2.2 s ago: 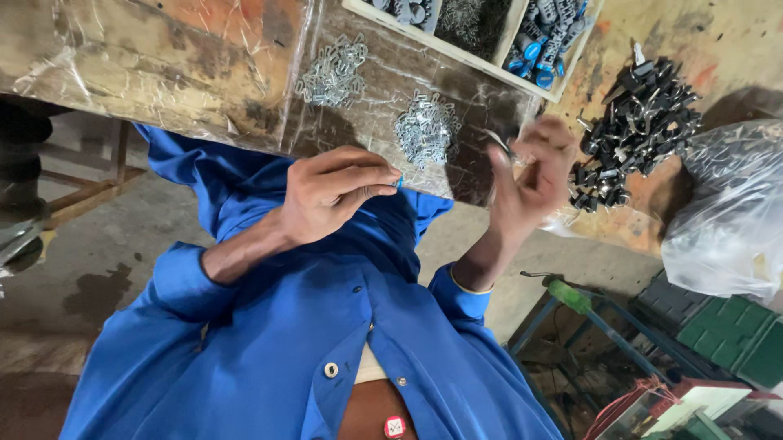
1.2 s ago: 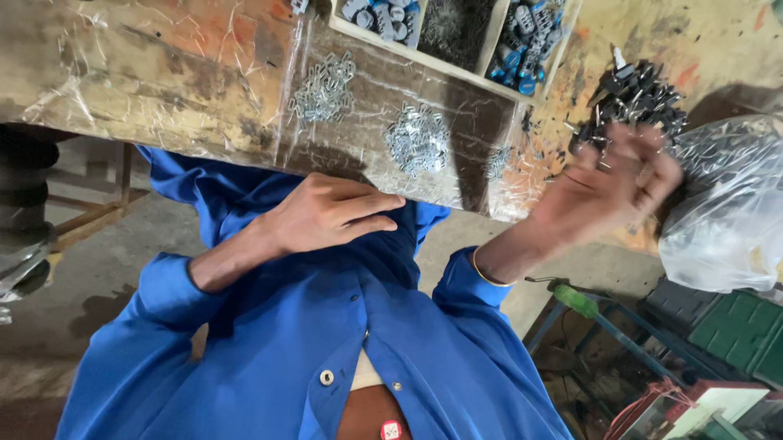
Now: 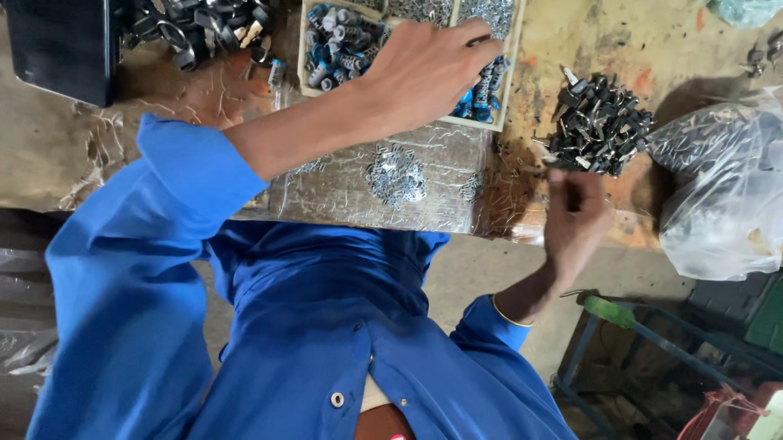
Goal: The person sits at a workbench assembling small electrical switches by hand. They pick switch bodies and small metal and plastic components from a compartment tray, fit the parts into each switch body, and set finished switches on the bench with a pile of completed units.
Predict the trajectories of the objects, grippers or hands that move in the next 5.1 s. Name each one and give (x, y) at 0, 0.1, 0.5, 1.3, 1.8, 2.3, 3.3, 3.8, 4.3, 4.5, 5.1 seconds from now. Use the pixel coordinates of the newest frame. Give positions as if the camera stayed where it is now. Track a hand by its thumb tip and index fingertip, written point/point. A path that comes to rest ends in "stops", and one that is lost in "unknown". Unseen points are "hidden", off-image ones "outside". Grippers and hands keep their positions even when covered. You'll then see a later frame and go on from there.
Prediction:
black-headed key pair: hidden (502, 184) (465, 148) (452, 146) stops
blue-capped metal cylinder: hidden hidden hidden (394, 63) (405, 70) stops
left hand: (472, 71)/(494, 43) (471, 64)/(509, 34) (478, 50)/(501, 35) (399, 75)/(389, 52) (400, 83)/(394, 53) (400, 88)/(391, 64) stops
right hand: (549, 175)/(558, 184) (519, 170)/(525, 185) (460, 157)/(473, 148) (424, 86)/(431, 78) (434, 50)/(449, 52) (421, 74)/(419, 61) (415, 83)/(414, 69) (415, 79)/(418, 69) (414, 79)/(417, 72) (406, 79)/(410, 70) (443, 66)/(444, 61)

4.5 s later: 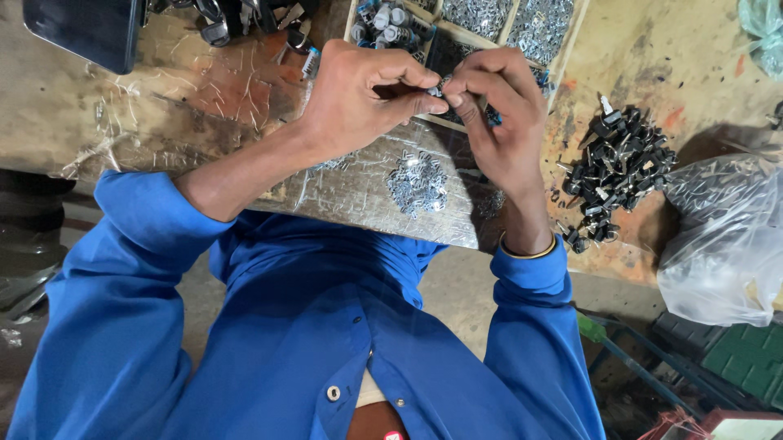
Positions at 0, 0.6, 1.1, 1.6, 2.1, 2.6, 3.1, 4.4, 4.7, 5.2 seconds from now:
right hand: (445, 90)/(452, 82) (482, 78)/(484, 74) (455, 90)/(460, 83) (445, 91)/(455, 82) (458, 87)/(463, 77) (451, 94)/(452, 81) (484, 68)/(499, 65) (461, 93)/(457, 76) (458, 94)/(454, 78) (513, 71)/(499, 46)

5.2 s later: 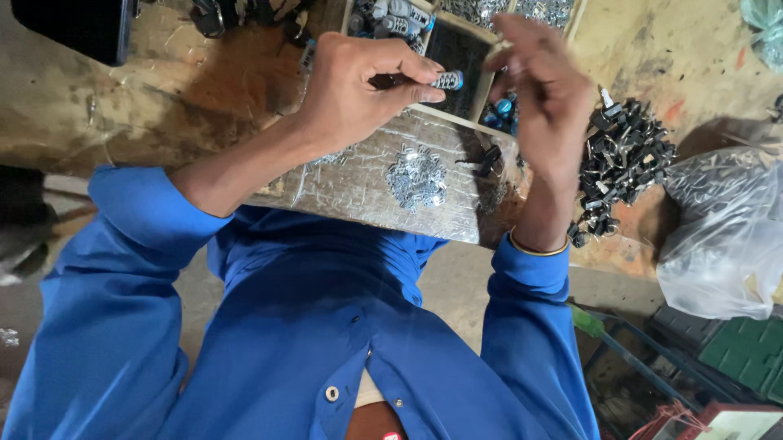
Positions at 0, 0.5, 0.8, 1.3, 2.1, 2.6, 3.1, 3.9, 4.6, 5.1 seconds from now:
blue-capped metal cylinder: (447, 81) (442, 70) (418, 114) (323, 193) (358, 213) (370, 214) (374, 216) (370, 220) (375, 217) (378, 218)
left hand: (431, 88)/(425, 73) (432, 83)/(424, 61) (399, 121)/(387, 107) (318, 202)/(305, 187) (353, 227)/(344, 211) (361, 228)/(360, 212) (366, 230)/(364, 215) (365, 233)/(358, 217) (371, 229)/(364, 213) (369, 232)/(365, 221)
right hand: (514, 63)/(499, 37) (479, 182)/(487, 164) (438, 198)/(446, 191) (341, 218)/(349, 186) (374, 234)/(378, 226) (381, 223)/(416, 201) (383, 224)/(417, 204) (436, 232)/(483, 205) (397, 234)/(400, 223) (381, 230)/(390, 221)

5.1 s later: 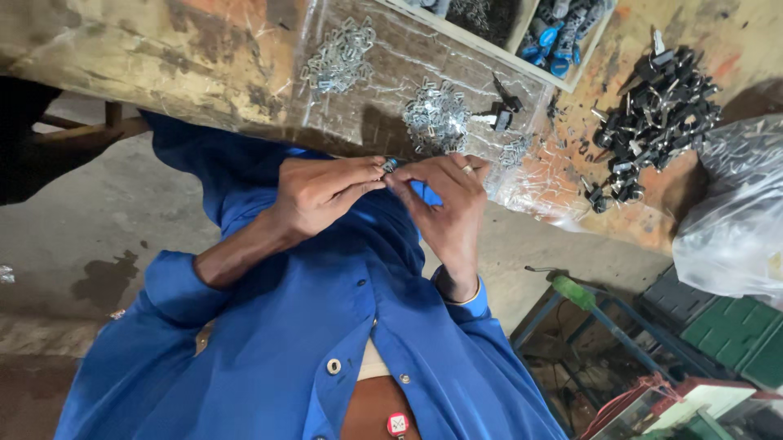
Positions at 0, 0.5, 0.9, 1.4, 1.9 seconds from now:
blue-capped metal cylinder: (388, 166) (340, 140) (372, 155) (385, 161) (383, 166)
left hand: (377, 182)/(374, 168) (336, 156)/(325, 138) (367, 171)/(360, 152) (378, 177)/(372, 158) (376, 178)/(370, 162)
right hand: (391, 180)/(402, 170) (369, 133)/(382, 114) (401, 182)/(396, 170) (398, 173)/(413, 163) (441, 170)/(445, 157)

